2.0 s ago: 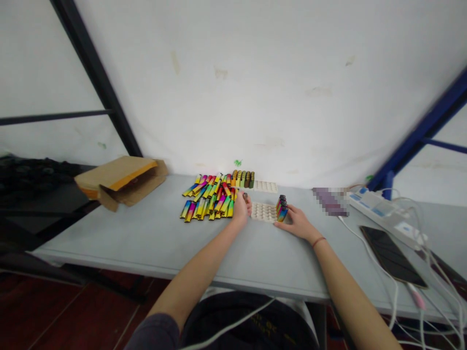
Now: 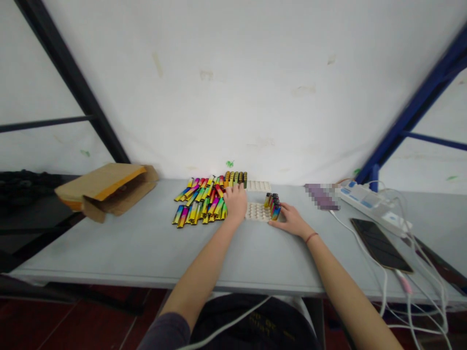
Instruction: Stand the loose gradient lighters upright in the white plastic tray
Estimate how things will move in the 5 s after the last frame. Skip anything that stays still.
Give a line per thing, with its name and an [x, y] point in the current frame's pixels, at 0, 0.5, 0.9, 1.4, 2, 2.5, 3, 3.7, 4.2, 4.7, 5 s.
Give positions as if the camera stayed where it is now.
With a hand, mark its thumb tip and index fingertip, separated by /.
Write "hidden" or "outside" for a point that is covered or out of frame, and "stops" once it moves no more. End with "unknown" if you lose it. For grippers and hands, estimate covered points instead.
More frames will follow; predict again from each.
orange-gold gradient lighter: hidden [226, 194] [247, 196] [248, 200] [242, 199] [241, 198] [265, 201] stops
green gradient lighter: hidden hidden hidden hidden hidden hidden [220, 192] [220, 192] [220, 194] [228, 185] [239, 192]
left hand: [244, 192]/[245, 187] [240, 193]/[242, 194] [247, 183]/[250, 189] [246, 184]/[249, 189] [239, 188]/[243, 198] [238, 189]/[244, 198] [267, 201]/[269, 197] [262, 201]/[263, 194] [227, 204]/[221, 204] [229, 188]/[231, 193] [241, 184]/[243, 190]

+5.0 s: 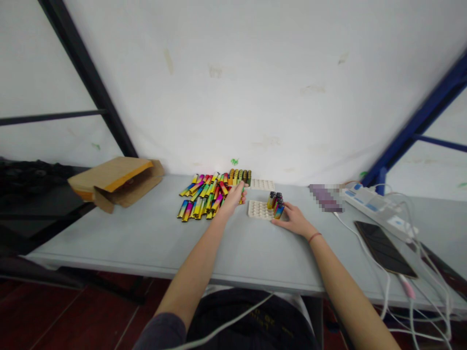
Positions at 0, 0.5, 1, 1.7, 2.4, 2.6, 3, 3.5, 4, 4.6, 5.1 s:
green gradient lighter: [243, 190] [242, 192] [244, 191] [246, 189] [264, 198] stops
red gradient lighter: hidden hidden hidden hidden hidden hidden hidden [220, 185] [219, 173] [244, 180] [252, 194]

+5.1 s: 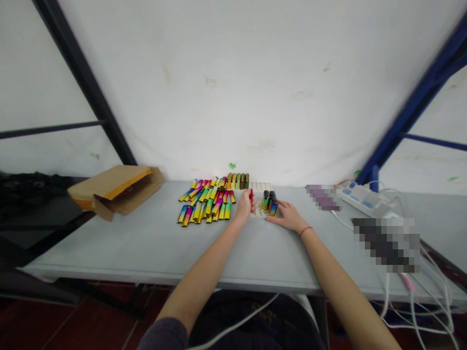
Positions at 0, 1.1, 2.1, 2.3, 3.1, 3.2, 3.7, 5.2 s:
red gradient lighter: [251, 197] [243, 198] [265, 202] [266, 204] stops
left hand: [250, 185]/[253, 196] [240, 187]/[243, 199] [267, 202]/[267, 199] [267, 205]/[269, 202] [236, 196]/[237, 193] [236, 197]/[236, 196] [240, 203]/[239, 200] unknown

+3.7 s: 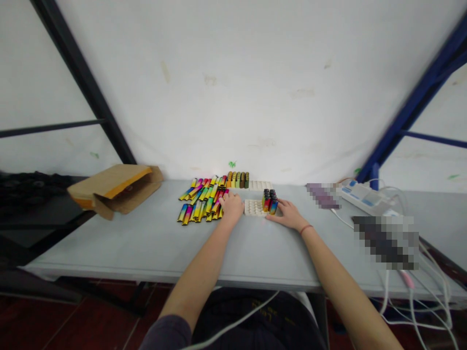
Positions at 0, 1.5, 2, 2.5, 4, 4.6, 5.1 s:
red gradient lighter: hidden hidden hidden [245, 190] [265, 199] stops

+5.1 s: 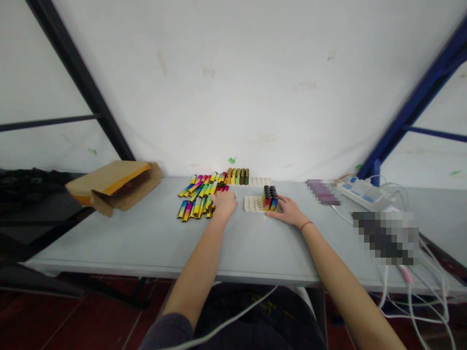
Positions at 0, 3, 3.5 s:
green-yellow gradient lighter: [227, 204] hidden [257, 194]

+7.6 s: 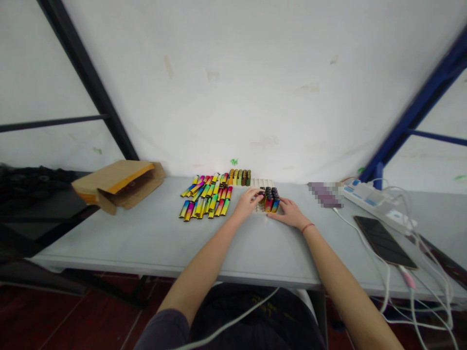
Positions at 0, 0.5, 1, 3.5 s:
rainbow gradient lighter: [220, 207] [220, 207] [219, 204] [242, 189]
left hand: [261, 196]/[264, 192] [256, 194]/[261, 189] [231, 200]/[225, 199] [245, 182]/[247, 188]

